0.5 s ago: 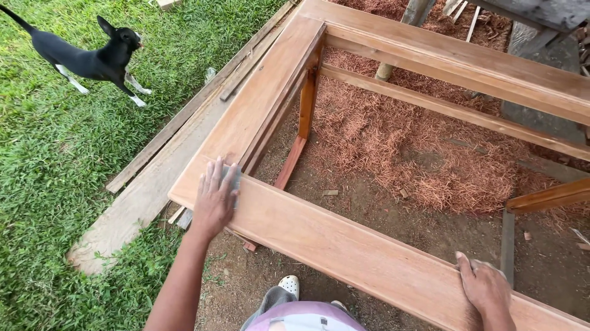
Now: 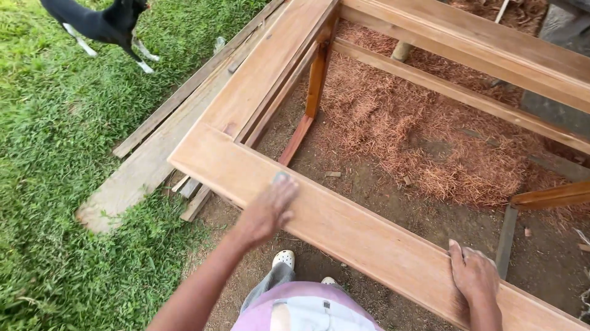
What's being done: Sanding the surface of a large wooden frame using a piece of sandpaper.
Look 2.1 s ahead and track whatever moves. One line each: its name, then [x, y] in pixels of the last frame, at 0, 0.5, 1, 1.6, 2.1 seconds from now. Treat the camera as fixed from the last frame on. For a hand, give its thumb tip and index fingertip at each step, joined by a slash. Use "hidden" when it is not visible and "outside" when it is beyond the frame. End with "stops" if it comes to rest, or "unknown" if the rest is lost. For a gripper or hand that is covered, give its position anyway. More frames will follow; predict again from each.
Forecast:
small gray-blue piece of sandpaper: [280, 179] [234, 147] [321, 200] [438, 273] [478, 275]
left hand: [286, 205]/[285, 176] [252, 165]/[242, 137] [336, 239]/[334, 203] [336, 198]/[329, 181] [345, 201]/[332, 185]
right hand: [454, 242]/[461, 250] [453, 240]/[464, 247] [443, 237]/[442, 233] [431, 296]/[453, 266] [465, 297]/[489, 269]

